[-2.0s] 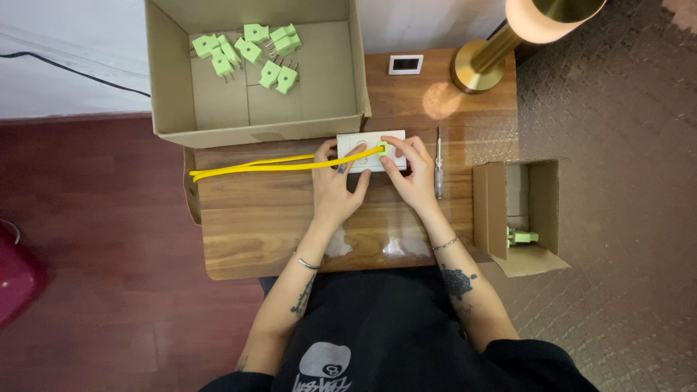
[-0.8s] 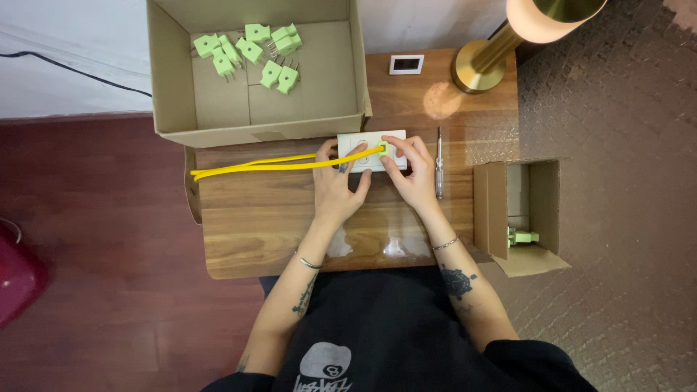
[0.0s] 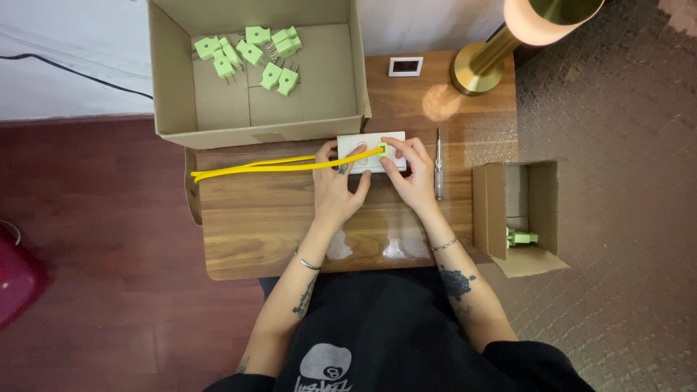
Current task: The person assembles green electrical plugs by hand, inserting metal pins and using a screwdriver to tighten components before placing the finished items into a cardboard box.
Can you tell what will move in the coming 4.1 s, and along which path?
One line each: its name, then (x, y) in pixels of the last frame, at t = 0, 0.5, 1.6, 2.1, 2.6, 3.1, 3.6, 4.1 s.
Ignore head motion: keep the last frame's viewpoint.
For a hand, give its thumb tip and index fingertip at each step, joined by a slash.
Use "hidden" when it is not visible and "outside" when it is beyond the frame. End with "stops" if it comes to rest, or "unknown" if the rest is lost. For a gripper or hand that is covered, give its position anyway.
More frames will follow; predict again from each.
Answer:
left hand: (370, 172)/(365, 144) (369, 171)/(366, 145) (369, 172)/(365, 142) (362, 159)/(349, 137) (363, 158)/(351, 138) (364, 158)/(350, 137) (366, 157)/(351, 139) (373, 168)/(358, 141)

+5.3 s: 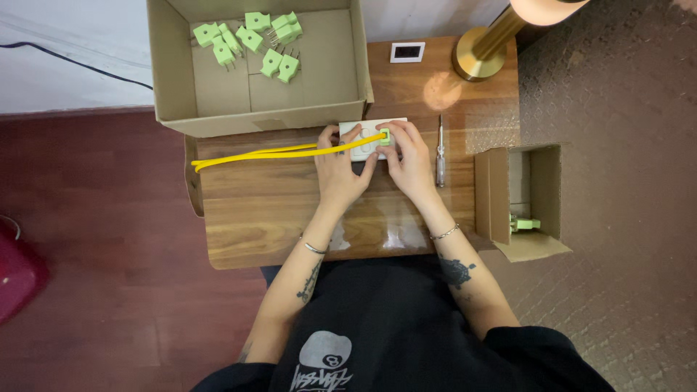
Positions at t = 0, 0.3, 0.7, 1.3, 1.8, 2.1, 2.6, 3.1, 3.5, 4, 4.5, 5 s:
green plug body: (386, 137) (386, 136) (388, 135) (399, 155) (381, 185) stops
clear-handled screwdriver: (440, 152) (440, 152) (440, 152) (440, 152) (440, 152) (440, 152) (441, 151) (439, 155) (438, 155) (412, 169) (403, 172) (399, 173)
yellow cable: (256, 156) (257, 155) (258, 156) (259, 167) (259, 180) stops
left hand: (375, 154)/(360, 127) (376, 154)/(360, 127) (377, 154)/(360, 127) (374, 172)/(370, 158) (382, 200)/(383, 194) (381, 193)/(378, 178) (387, 193)/(382, 179) stops
right hand: (378, 145)/(378, 127) (378, 143)/(378, 128) (381, 141)/(379, 128) (393, 159)/(394, 144) (381, 195)/(380, 178) (386, 194)/(383, 173) (428, 169)/(431, 161) (435, 171)/(448, 171) (441, 166)/(451, 164) (405, 171)/(413, 163) (390, 173)/(404, 167) (388, 174)/(401, 168)

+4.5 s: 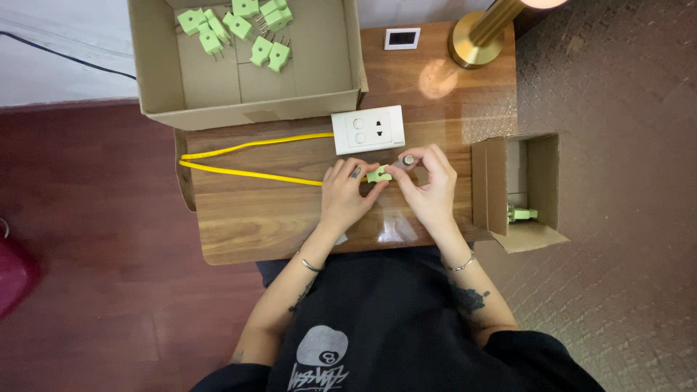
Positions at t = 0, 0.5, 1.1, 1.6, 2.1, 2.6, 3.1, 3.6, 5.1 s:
clear-handled screwdriver: (400, 164) (396, 165) (391, 169) (392, 180) (390, 178) (393, 179) (391, 177) (384, 172) (395, 174)
right hand: (386, 165)/(401, 159) (384, 166)/(398, 160) (383, 172)/(385, 166) (400, 178)/(380, 175) (386, 180)/(389, 172) (379, 186)/(391, 171) (383, 191)/(386, 159) (396, 168)/(373, 162) (381, 181)/(383, 154)

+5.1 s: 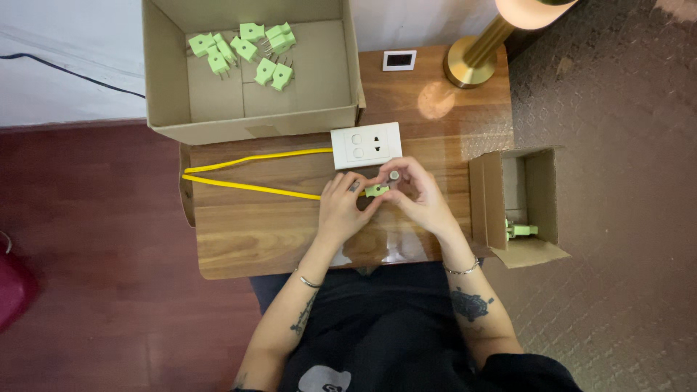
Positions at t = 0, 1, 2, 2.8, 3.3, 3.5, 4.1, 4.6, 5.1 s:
clear-handled screwdriver: (389, 181) (387, 192) (389, 185) (387, 183) (411, 189) (433, 183) (427, 147) stops
right hand: (378, 193)/(381, 166) (376, 201)/(383, 185) (387, 188)/(380, 179) (382, 190)/(378, 176) (414, 192)/(416, 180) (436, 186)/(445, 183) (430, 163)/(429, 158) (423, 170)/(417, 165) (403, 179)/(395, 174)

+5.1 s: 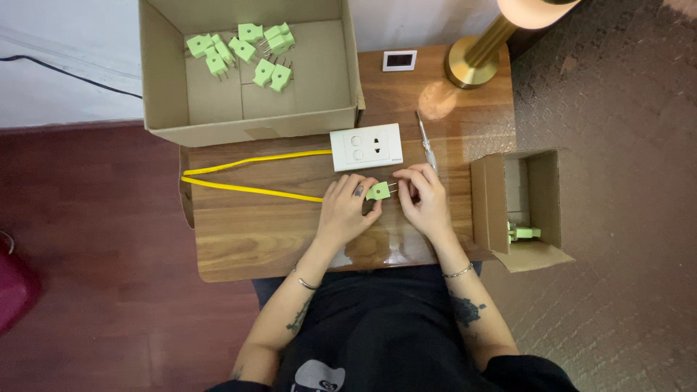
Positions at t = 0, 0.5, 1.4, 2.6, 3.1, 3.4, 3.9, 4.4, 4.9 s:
green plug cover: hidden hidden hidden hidden hidden (382, 195) (391, 179) stops
left hand: (377, 203)/(377, 184) (375, 213)/(375, 193) (359, 204)/(360, 201) stops
right hand: (403, 182)/(396, 177) (395, 187)/(390, 182) (382, 206)/(381, 189) (378, 207)/(379, 189) (379, 207)/(379, 188) (385, 204)/(385, 185) (396, 185)/(393, 172) (398, 186)/(388, 179) (394, 187)/(387, 182)

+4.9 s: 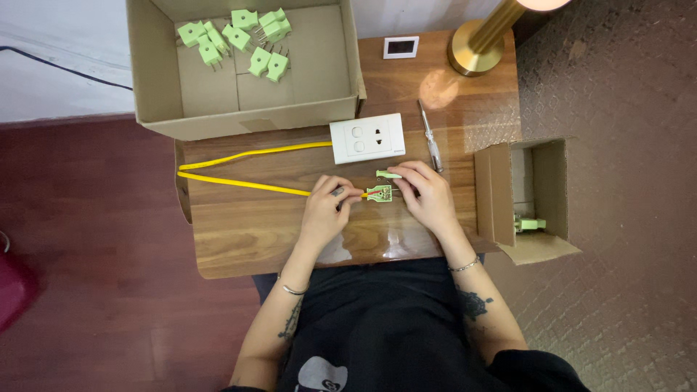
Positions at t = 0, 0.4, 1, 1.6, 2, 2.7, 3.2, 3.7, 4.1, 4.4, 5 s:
green plug cover: (389, 174) (396, 172) (401, 167) stops
left hand: (359, 195)/(360, 196) (361, 196)/(361, 195) (361, 197)/(361, 195) (360, 196)/(360, 195) (360, 196)/(360, 195) (360, 196)/(360, 195) (361, 196)/(361, 195) (361, 197)/(361, 195) (360, 196)/(360, 194) (361, 198)/(362, 196) (341, 204)/(360, 198)
right hand: (396, 179)/(389, 174) (407, 177)/(398, 172) (403, 183)/(396, 181) (396, 189)/(395, 189) (400, 189)/(399, 187) (407, 185)/(407, 184) (395, 201)/(397, 198) (395, 200)/(398, 199) (403, 189)/(408, 191) (405, 189)/(406, 188) (390, 200)/(392, 186)

